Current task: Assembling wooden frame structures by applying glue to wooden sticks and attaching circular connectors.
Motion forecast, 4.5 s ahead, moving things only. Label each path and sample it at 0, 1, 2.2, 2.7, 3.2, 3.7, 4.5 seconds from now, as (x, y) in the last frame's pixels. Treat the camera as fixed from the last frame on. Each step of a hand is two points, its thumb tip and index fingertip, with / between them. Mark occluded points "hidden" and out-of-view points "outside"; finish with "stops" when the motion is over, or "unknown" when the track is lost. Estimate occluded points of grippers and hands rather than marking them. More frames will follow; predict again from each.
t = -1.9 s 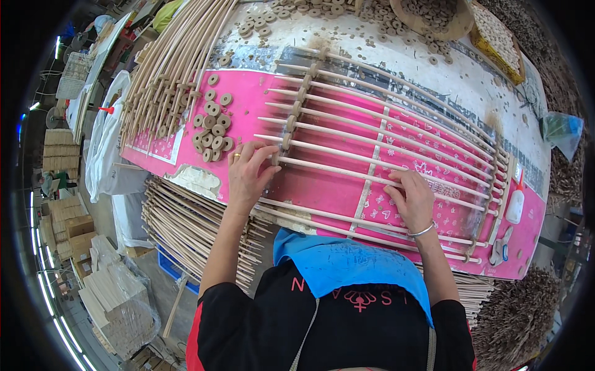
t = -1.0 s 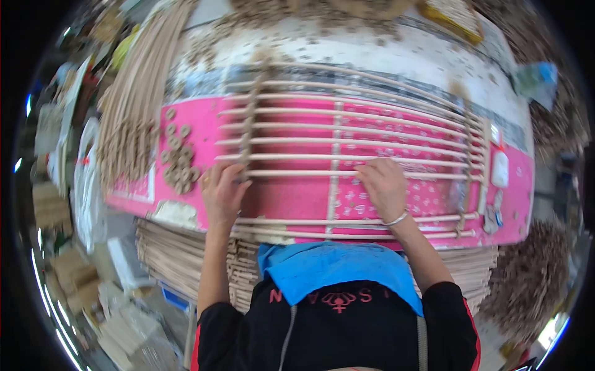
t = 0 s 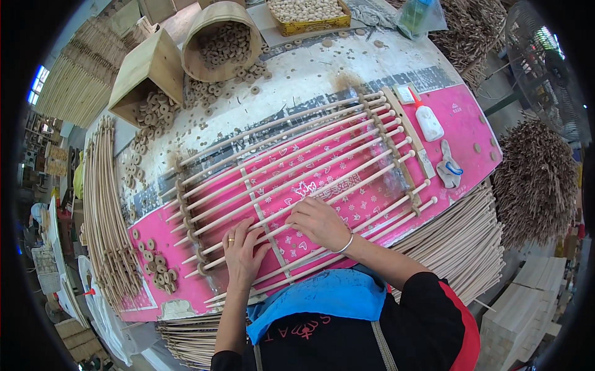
pair of wooden sticks with discs: (294, 215) (279, 218) outside (232, 365) (240, 364) hidden hidden
pair of wooden sticks with discs: (280, 183) (280, 183) (280, 183) (280, 183) (280, 183) (280, 183) (264, 186)
left hand: (269, 246)/(260, 231) (266, 229)/(268, 206) outside (243, 367)/(237, 370) (252, 362)/(246, 366) (221, 364)/(215, 366) (247, 205)/(242, 200)
right hand: (292, 228)/(292, 222) (311, 232)/(307, 229) (278, 257)/(272, 259) (271, 265)/(266, 266) (266, 271)/(262, 272) (281, 283)/(274, 283) (324, 247)/(319, 245)

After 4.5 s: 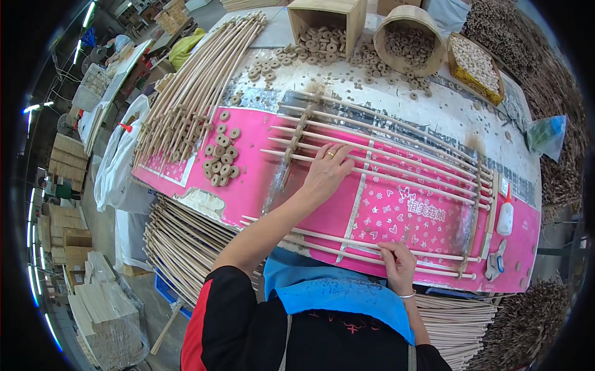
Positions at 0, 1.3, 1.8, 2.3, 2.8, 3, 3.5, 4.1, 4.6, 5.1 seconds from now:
pair of wooden sticks with discs: (374, 169) (189, 189) (171, 296) (190, 291) hidden hidden hidden hidden hidden hidden
pair of wooden sticks with discs: (378, 147) (378, 147) (378, 147) (378, 147) (378, 147) (378, 147) (382, 150) (379, 148) (373, 153) (169, 232)
left hand: (349, 172)/(349, 164) (193, 230)/(183, 213) (198, 316)/(191, 314) (210, 309)/(205, 307) (189, 296)/(183, 296) (186, 236)/(177, 229) (356, 157)/(359, 146) (350, 148)/(358, 133) (345, 153)/(364, 138) (186, 240)/(175, 224)
right hand: (384, 249)/(382, 245) (372, 228)/(366, 226) (298, 231)/(292, 230) (293, 241)/(288, 239) (296, 250)/(292, 246) (313, 250)/(310, 245) (359, 241)/(356, 235) (367, 232)/(363, 227) (362, 233)/(358, 229) (338, 236)/(332, 235)

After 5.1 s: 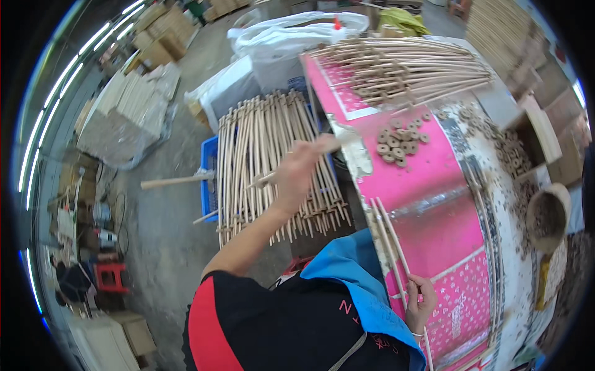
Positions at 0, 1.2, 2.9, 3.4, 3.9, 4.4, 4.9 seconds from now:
pair of wooden sticks with discs: (494, 243) (494, 243) (491, 243) (268, 133) (209, 179) hidden hidden
single ball-tipped wooden stick: (409, 278) (409, 278) (409, 278) (409, 278) (409, 278) (415, 286) (410, 305)
left hand: (314, 161)/(325, 141) (236, 192)/(229, 186) (480, 227)/(493, 229) (256, 160)/(260, 145) (209, 207)/(206, 200) (214, 199)/(210, 196) (248, 159)/(247, 150)
right hand: (411, 282)/(409, 277) (384, 264)/(385, 259) (431, 294)/(432, 289) (401, 269)/(400, 265) (375, 248)/(373, 243) (410, 259)/(409, 252) (413, 314)/(423, 306)

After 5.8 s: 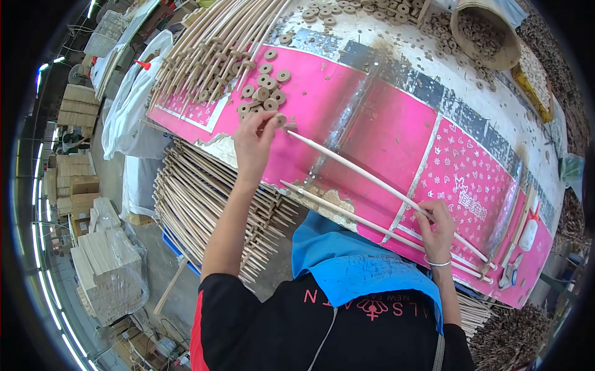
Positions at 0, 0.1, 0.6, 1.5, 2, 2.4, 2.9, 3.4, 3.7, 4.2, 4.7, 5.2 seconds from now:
single ball-tipped wooden stick: (395, 193) (394, 191) (397, 192) (415, 183) (414, 183) (419, 185) (415, 180) (421, 179) (420, 177) (418, 180) (411, 179) (420, 178)
brown ring connector: (280, 120) (283, 126) (298, 132) (329, 144) (317, 138) (320, 135) (313, 131) (327, 135) (327, 135) (296, 127) (291, 126) (312, 131)
white glue bottle with red nozzle: (528, 233) (528, 233) (528, 233) (528, 233) (528, 233) (528, 233) (528, 233) (528, 233) (528, 233) (528, 233) (522, 221) (455, 173)
left hand: (275, 122)/(274, 114) (279, 127)/(279, 118) (296, 136)/(294, 127) (332, 147)/(330, 138) (325, 142)/(323, 134) (329, 142)/(328, 130) (319, 142)/(322, 122) (331, 146)/(335, 125) (330, 146)/(333, 126) (302, 134)/(308, 117) (296, 136)/(301, 118) (317, 142)/(317, 120)
right hand: (419, 212)/(421, 209) (418, 210)/(421, 206) (419, 209)/(423, 206) (428, 190)/(432, 190) (416, 185)/(423, 185) (419, 183)/(425, 183) (416, 182)/(421, 181) (424, 183)/(430, 181) (426, 181)/(431, 181) (432, 182)/(435, 176) (517, 219)/(528, 228) (454, 191)/(472, 165)

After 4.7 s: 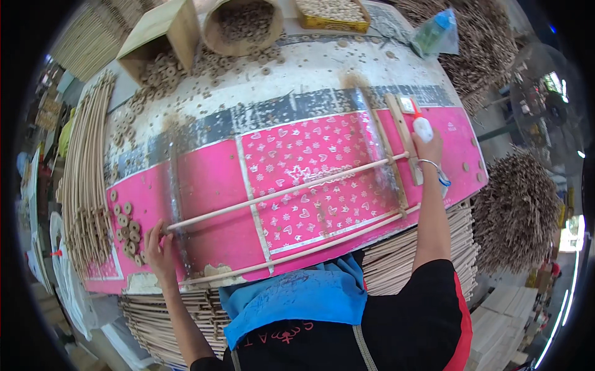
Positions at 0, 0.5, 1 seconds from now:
single ball-tipped wooden stick: (277, 195) (266, 197) (262, 204)
white glue bottle with red nozzle: (423, 129) (270, 178) (205, 218)
right hand: (415, 132)/(435, 128) (289, 188)/(284, 155) (229, 223)/(208, 200)

